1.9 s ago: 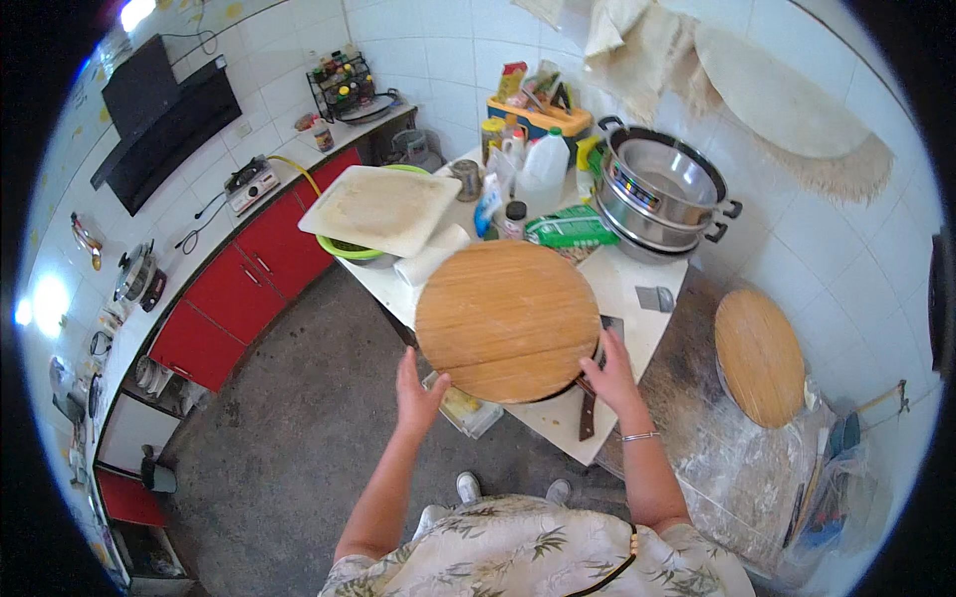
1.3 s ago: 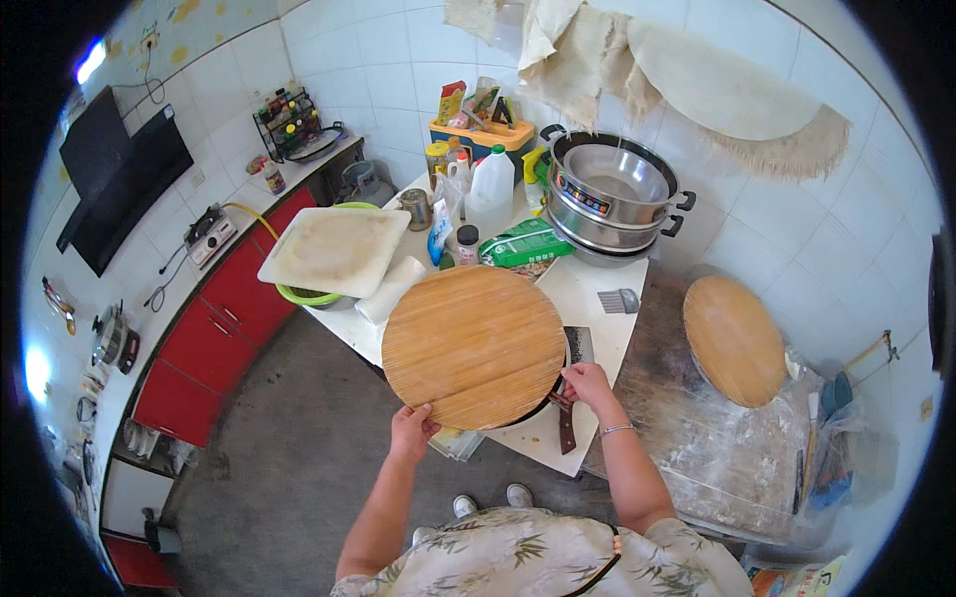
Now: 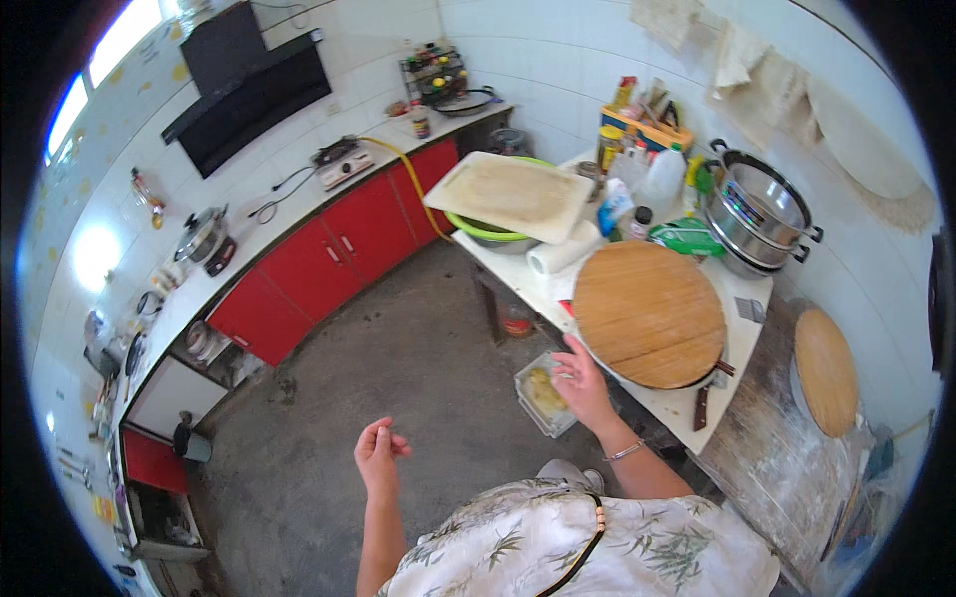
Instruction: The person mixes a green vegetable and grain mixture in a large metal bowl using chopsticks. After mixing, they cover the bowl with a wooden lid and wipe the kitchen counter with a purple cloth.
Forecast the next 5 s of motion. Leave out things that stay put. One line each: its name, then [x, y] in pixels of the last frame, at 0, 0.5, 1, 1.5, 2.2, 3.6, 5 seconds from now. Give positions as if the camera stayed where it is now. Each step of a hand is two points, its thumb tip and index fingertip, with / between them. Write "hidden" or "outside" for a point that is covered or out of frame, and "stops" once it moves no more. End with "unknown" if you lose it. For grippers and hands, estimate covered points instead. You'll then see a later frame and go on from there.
left hand: [383, 427]/[389, 421] [292, 440]/[306, 451] [264, 328]/[280, 315] [282, 371]/[275, 358] [220, 383]/[234, 378] [160, 507]/[162, 502] [123, 476]/[125, 473]
right hand: [558, 375]/[568, 340] [388, 351]/[383, 340] [305, 326]/[309, 314] [273, 294]/[257, 313] [285, 357]/[296, 344] [151, 423]/[155, 429] [119, 420]/[122, 423]

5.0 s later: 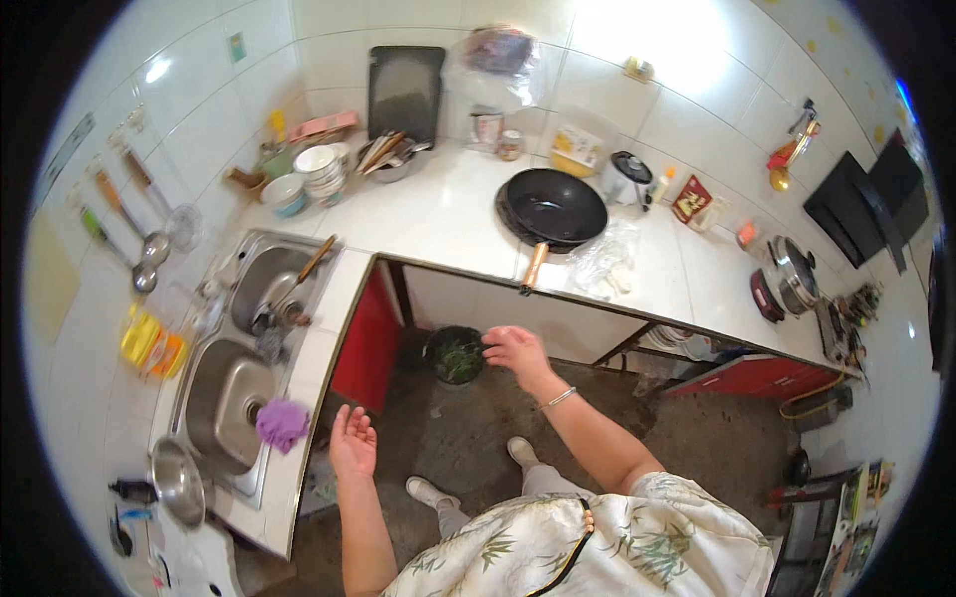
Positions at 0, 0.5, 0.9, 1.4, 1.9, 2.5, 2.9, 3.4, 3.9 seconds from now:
clear plastic bag: [600, 261] [600, 261] [601, 264] [560, 253] [468, 275] [524, 268] [593, 284] [643, 266] [638, 267]
small white rag: [617, 278] [617, 278] [617, 278] [617, 278] [636, 275] [624, 284] [645, 291] [722, 282] [700, 249]
left hand: [341, 414]/[348, 405] [520, 311]/[522, 308] [564, 279]/[552, 281] [555, 265]/[544, 256] [478, 280]/[461, 273] [524, 275]/[515, 265] [590, 288]/[583, 279] [645, 271]/[637, 265] [643, 267]/[635, 262]
right hand: [504, 329]/[494, 334] [627, 257]/[623, 259] [631, 248]/[630, 247] [588, 284]/[577, 282] [640, 277]/[641, 270] [621, 296]/[618, 293] [623, 303]/[632, 292] [702, 282]/[709, 277] [684, 255]/[688, 251]

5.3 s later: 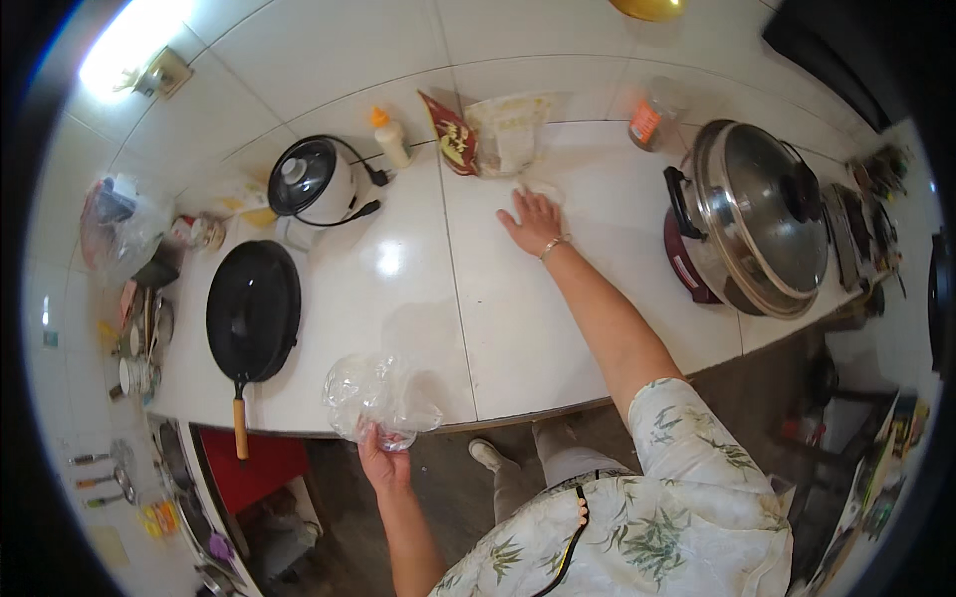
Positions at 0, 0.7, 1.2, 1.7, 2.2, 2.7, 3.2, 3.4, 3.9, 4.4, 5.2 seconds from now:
clear plastic bag: [376, 397] [393, 447] [504, 475] [627, 398] [738, 343] [756, 326] [755, 326] [757, 333] [716, 385] [583, 522] [402, 559]
small white rag: [538, 196] [574, 263] [725, 308] [765, 285] [820, 293] [801, 252] [805, 246] [788, 214] [775, 288] [684, 324] [418, 394]
left hand: [373, 426]/[364, 413] [392, 476]/[385, 459] [498, 502]/[494, 489] [622, 426]/[614, 412] [738, 361]/[732, 355] [757, 338]/[750, 330] [757, 338]/[748, 330] [760, 345]/[750, 335] [719, 404]/[706, 394] [587, 542]/[576, 532] [416, 577]/[408, 571]
right hand: [494, 223]/[511, 199] [543, 303]/[554, 267] [704, 328]/[713, 305] [751, 299]/[755, 281] [817, 294]/[819, 285] [795, 258]/[801, 248] [801, 259]/[802, 244] [780, 230]/[780, 214] [769, 314]/[769, 291] [670, 353]/[667, 328] [428, 402]/[418, 400]

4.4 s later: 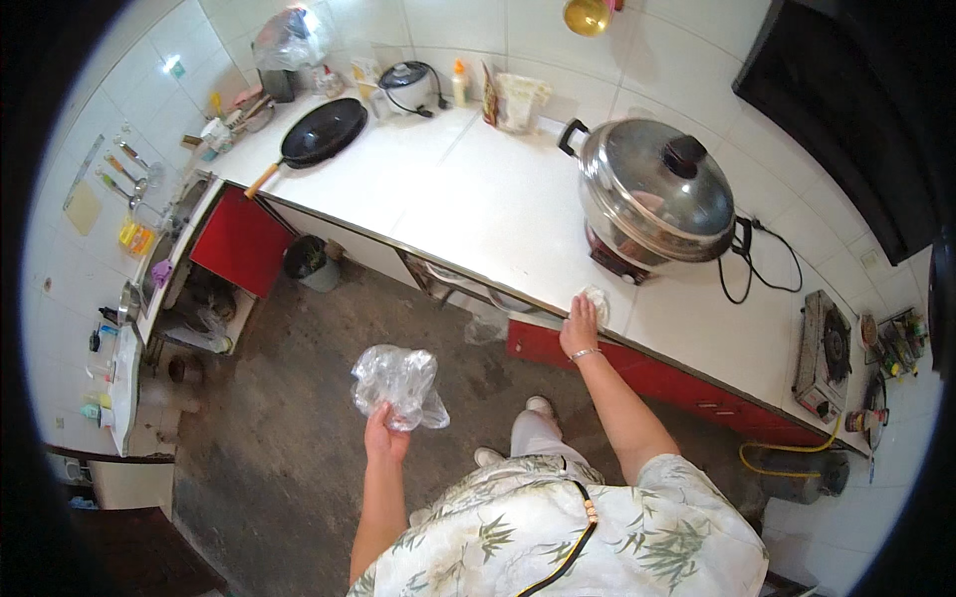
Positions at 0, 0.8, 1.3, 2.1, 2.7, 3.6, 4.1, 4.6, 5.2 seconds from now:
clear plastic bag: [397, 384] [266, 335] [222, 297] [234, 259] [266, 259] hidden hidden hidden hidden
small white rag: [595, 304] [388, 229] [266, 248] [253, 255] [289, 239] [227, 234] [177, 242] [176, 250] [176, 250]
left hand: [386, 404]/[386, 391] [260, 353]/[261, 349] [219, 312]/[221, 307] [230, 266]/[236, 263] [265, 264]/[267, 263] [186, 279]/[187, 281] [174, 277]/[170, 273] [147, 277]/[150, 277] [153, 265]/[156, 264]
right hand: [570, 322]/[578, 298] [378, 235]/[374, 230] [254, 238]/[252, 235] [239, 246]/[240, 243] [274, 230]/[276, 229] [217, 225]/[217, 224] [169, 237]/[169, 235] [170, 227]/[173, 224] [170, 227]/[170, 224]

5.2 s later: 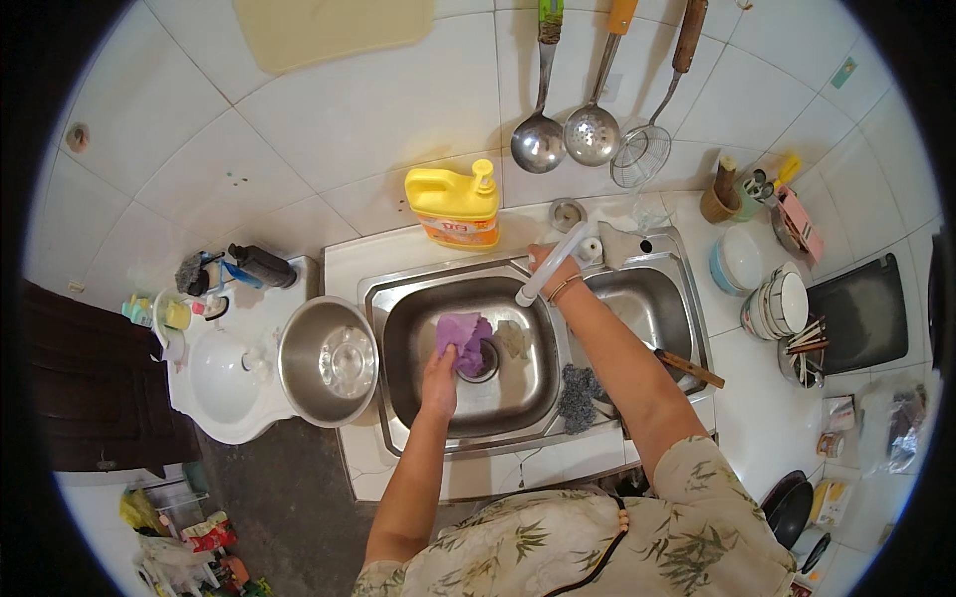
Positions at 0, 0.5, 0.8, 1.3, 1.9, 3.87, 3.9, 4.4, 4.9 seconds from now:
purple cloth: [465, 340] [501, 332] [499, 337] [500, 343] [514, 341] [515, 343] [507, 345] [498, 340] [492, 344]
left hand: [448, 346]/[454, 339] [470, 329]/[485, 317] [464, 334]/[470, 319] [464, 340]/[472, 329] [486, 328]/[500, 319] [492, 320]/[509, 321] [485, 322]/[503, 322] [480, 323]/[489, 322] [486, 319]/[503, 325]
right hand: [533, 265]/[534, 248] [522, 336]/[516, 330] [533, 315]/[529, 308] [529, 301]/[519, 307] [533, 305]/[521, 308] [505, 317]/[508, 321] [496, 326]/[501, 328] [499, 330]/[496, 320] [489, 325]/[496, 331]

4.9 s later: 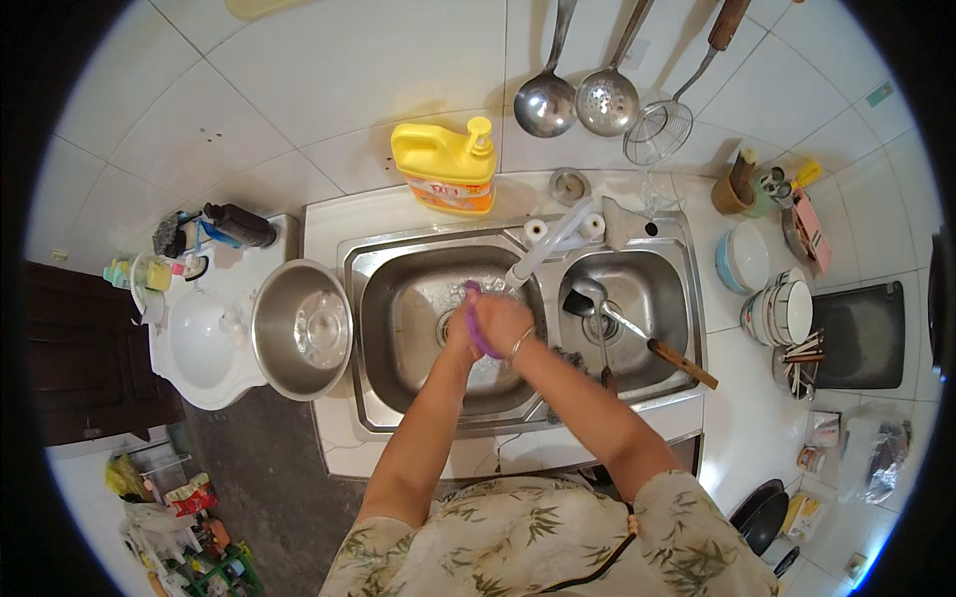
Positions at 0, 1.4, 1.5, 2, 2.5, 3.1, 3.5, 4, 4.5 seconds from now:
purple cloth: [476, 321] [482, 320] [504, 316] [482, 300] [412, 326] stops
left hand: [473, 291]/[491, 298] [475, 297]/[490, 294] [484, 294]/[500, 295] [448, 304]/[453, 299] [416, 329]/[411, 324] [467, 300]/[484, 293] [450, 299]/[489, 293] [498, 309]/[503, 309] [492, 311]/[495, 299]
right hand: [476, 299]/[483, 305] [484, 306]/[490, 298] [497, 284]/[499, 291] [502, 277]/[501, 280] [500, 304]/[503, 305] [490, 309]/[492, 307] [492, 286]/[499, 294] [497, 288]/[507, 302] [512, 279]/[502, 280]

